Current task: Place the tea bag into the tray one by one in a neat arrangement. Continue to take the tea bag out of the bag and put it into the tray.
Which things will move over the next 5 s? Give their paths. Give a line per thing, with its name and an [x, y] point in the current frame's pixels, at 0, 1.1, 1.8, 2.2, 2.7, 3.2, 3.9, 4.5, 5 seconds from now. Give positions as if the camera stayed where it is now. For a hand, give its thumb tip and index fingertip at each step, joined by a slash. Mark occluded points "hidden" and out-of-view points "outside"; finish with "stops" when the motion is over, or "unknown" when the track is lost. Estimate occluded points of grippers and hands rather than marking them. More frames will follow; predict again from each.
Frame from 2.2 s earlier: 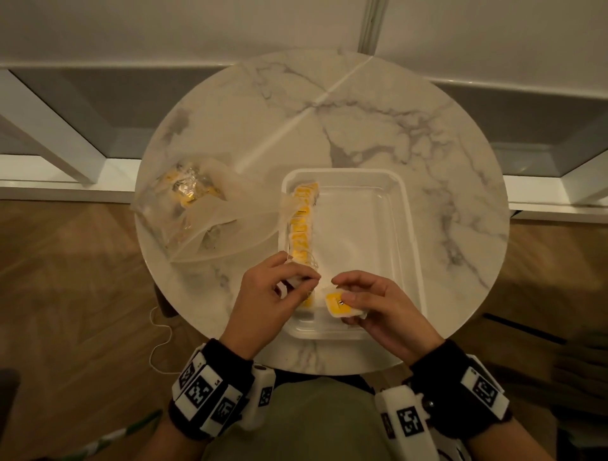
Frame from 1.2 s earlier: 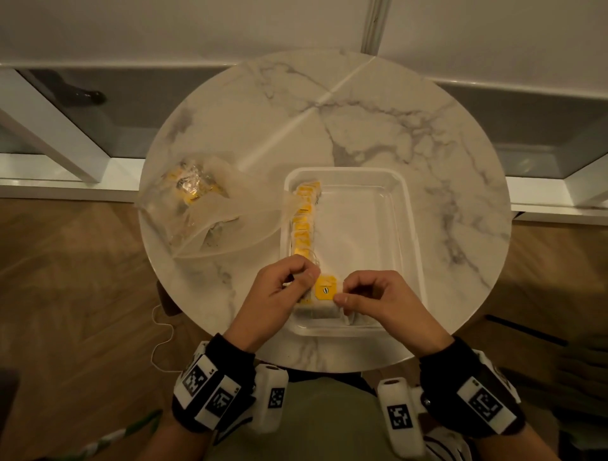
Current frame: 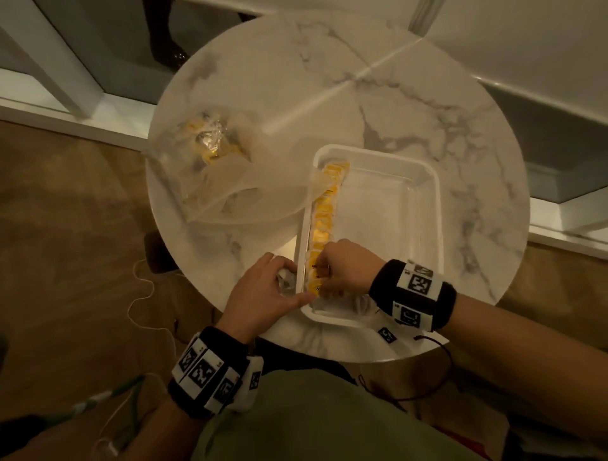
tea bag with yellow tag: [314, 284] [319, 280] [339, 293] stops
tea bag with yellow tag: [286, 280] [270, 264] [428, 223] [437, 181] [403, 167] [388, 167] [382, 162] [412, 184] [412, 184]
tea bag with yellow tag: [362, 304] [362, 304] [362, 304] [362, 304] [362, 304] [362, 304] [362, 304] [362, 304] [371, 280]
left hand: [316, 296]/[298, 273] [286, 260]/[290, 262] [366, 226]/[369, 226] [374, 179]/[373, 175] [366, 172]/[365, 170] [346, 153]/[355, 143] [356, 164]/[357, 150] [361, 166]/[368, 140] [368, 190]/[358, 163]
right hand: [319, 288]/[328, 283] [318, 280]/[344, 286] [379, 221]/[369, 218] [376, 200]/[379, 192] [370, 177]/[377, 174] [372, 171]/[370, 171] [375, 167]/[373, 166] [376, 296]/[381, 272] [373, 314]/[371, 284]

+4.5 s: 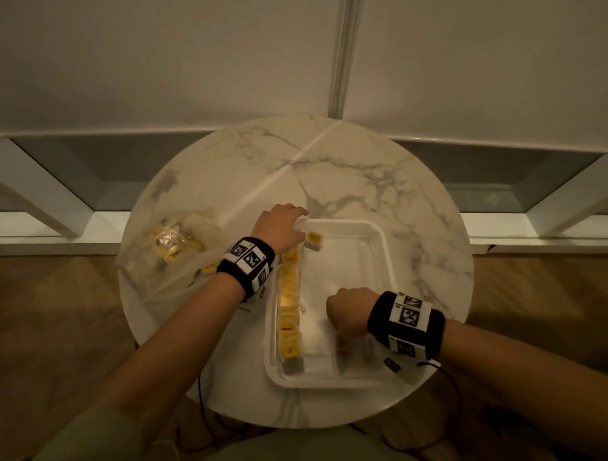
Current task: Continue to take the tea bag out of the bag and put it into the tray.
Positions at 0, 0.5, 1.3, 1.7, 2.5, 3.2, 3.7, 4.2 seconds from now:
tea bag with yellow tag: [348, 360] [345, 333] [342, 295] [342, 292] [321, 270] [316, 268] [316, 268] hidden
left hand: [304, 234]/[306, 211] [314, 252]/[303, 230] [318, 250]/[319, 240] [322, 254]/[317, 240] [323, 241]/[322, 240] [316, 256]/[316, 255] [308, 250]/[307, 246] [234, 277]/[227, 237]
right hand: [340, 349]/[343, 324] [345, 368]/[340, 337] [340, 297]/[343, 292] [339, 294]/[342, 287] [317, 265]/[323, 278] [329, 281]/[332, 273] [321, 276]/[323, 276] [284, 281]/[288, 294]

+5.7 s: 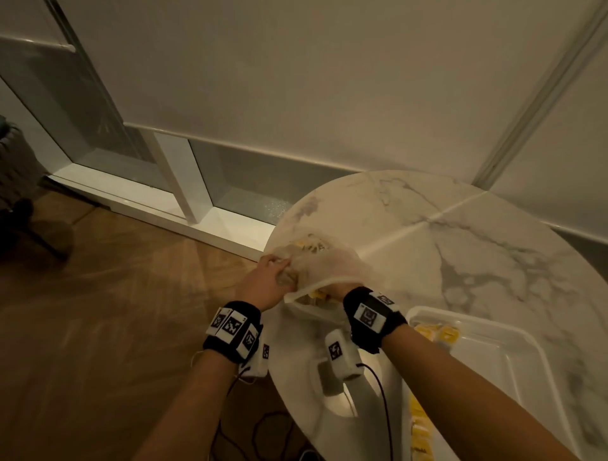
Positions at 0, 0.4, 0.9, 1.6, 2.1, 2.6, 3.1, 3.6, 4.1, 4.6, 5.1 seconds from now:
translucent plastic bag: [316, 270] [327, 272] [317, 275] [318, 280] [319, 281] [325, 287] stops
bunch of yellow-tagged tea bags: [316, 296] [334, 299] [339, 310] [347, 312] [352, 313] [404, 352] [418, 403] [446, 423] [456, 425] [421, 415] [406, 408]
tea bag with yellow tag: hidden hidden hidden hidden hidden hidden hidden hidden [492, 370] [519, 397] [568, 367]
left hand: [293, 286]/[290, 259] [297, 260]/[290, 254] [328, 324]/[335, 321] [340, 312]/[344, 320] [349, 311]/[351, 326] [347, 337]/[380, 356] [397, 366]/[449, 375] [431, 378]/[468, 375] [449, 386]/[478, 389] [418, 375]/[445, 388] [404, 367]/[430, 381]
right hand: [320, 271]/[321, 268] [335, 282]/[334, 279] [335, 297]/[333, 301] [347, 301]/[344, 308] [348, 313]/[342, 310] [392, 343]/[407, 349] [414, 393]/[436, 405] [432, 389]/[447, 383] [482, 375]/[473, 375] [522, 426]/[499, 397] [559, 371]/[573, 371]

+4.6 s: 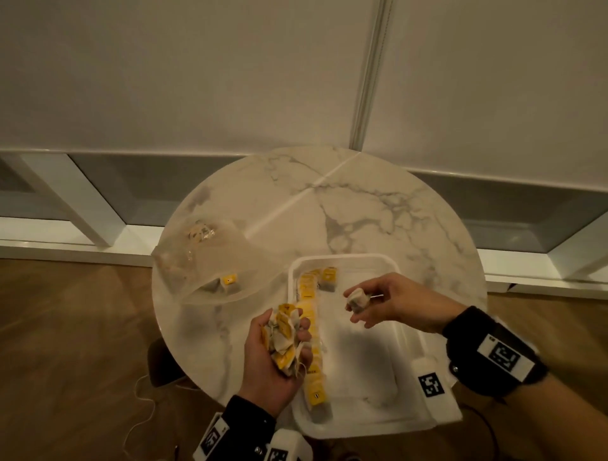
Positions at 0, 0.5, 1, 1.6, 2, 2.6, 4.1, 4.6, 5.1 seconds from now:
tea bag with yellow tag: [358, 299] [378, 264] [356, 282] [346, 312] [346, 306] [343, 294] [326, 294] [325, 287] [323, 277]
left hand: [281, 308]/[301, 310] [272, 306]/[292, 309] [272, 309]/[291, 312] [283, 309]/[295, 317] [282, 305]/[296, 313] [284, 306]/[303, 314] [288, 307]/[302, 323] stops
right hand: [360, 319]/[348, 305] [372, 269]/[383, 266] [354, 284]/[351, 292] [350, 309]/[353, 308] [349, 301]/[352, 309] [344, 291]/[344, 291] [344, 307]/[337, 312] [330, 298]/[331, 299] [324, 290]/[327, 289]

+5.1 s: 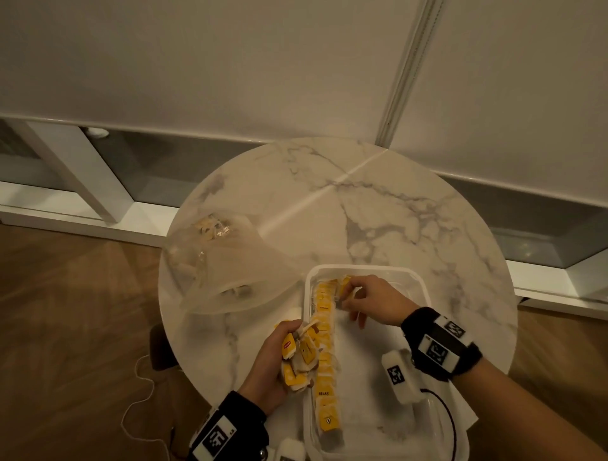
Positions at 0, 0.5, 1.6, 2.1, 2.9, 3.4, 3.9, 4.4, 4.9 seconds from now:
bunch of yellow-tagged tea bags: [301, 355] [296, 353] [299, 354] [299, 356] [296, 357] [296, 356] [293, 358] [289, 355] [291, 351]
tea bag with yellow tag: hidden hidden [381, 323] [372, 316] [351, 317] [344, 297] [344, 300] stops
left hand: [304, 322]/[321, 341] [295, 316]/[314, 330] [301, 321]/[313, 336] [301, 322]/[314, 340] [302, 325]/[311, 340] [300, 326]/[309, 341] [299, 327]/[309, 340] [292, 323]/[305, 334] [293, 317]/[306, 329]
right hand: [344, 304]/[347, 303] [297, 340]/[314, 344] [382, 311]/[381, 317] [375, 305]/[378, 312] [354, 312]/[356, 317] [356, 297]/[350, 295] [356, 310]/[347, 307] [351, 308]/[342, 305] [300, 326]/[307, 334]

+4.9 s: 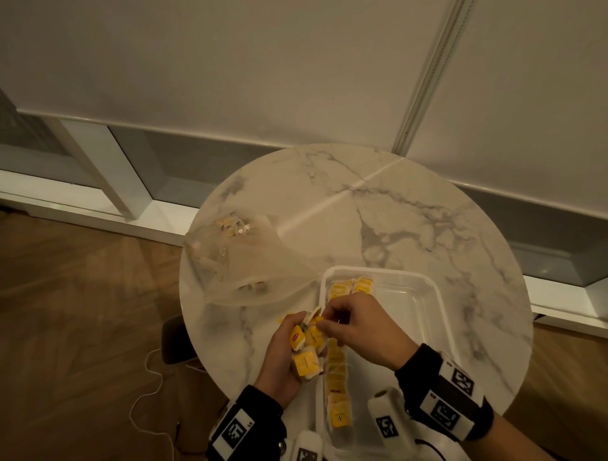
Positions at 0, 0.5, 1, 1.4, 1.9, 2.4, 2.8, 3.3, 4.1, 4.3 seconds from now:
bunch of yellow-tagged tea bags: [307, 345] [303, 357] [317, 378] [326, 386] [341, 384] [344, 390] [351, 393] [341, 376] [346, 365] [345, 363]
tea bag with yellow tag: [318, 328] [331, 318] [371, 300] [382, 304] [375, 355] [381, 360] [386, 360] [382, 336] stops
left hand: [310, 313]/[323, 325] [309, 324]/[321, 335] [321, 339]/[335, 359] [335, 351]/[344, 369] [354, 352]/[361, 358] [361, 356]/[365, 365] [371, 359]/[370, 367] [359, 353]/[366, 348] [366, 337]/[368, 337] [362, 336]/[365, 331]
right hand: [316, 322]/[323, 330] [335, 310]/[340, 321] [379, 293]/[379, 301] [388, 296]/[383, 293] [375, 358]/[361, 336] [373, 363]/[380, 349] [374, 375]/[382, 362] [392, 334]/[388, 336] [393, 322]/[370, 320] [397, 322]/[371, 303]

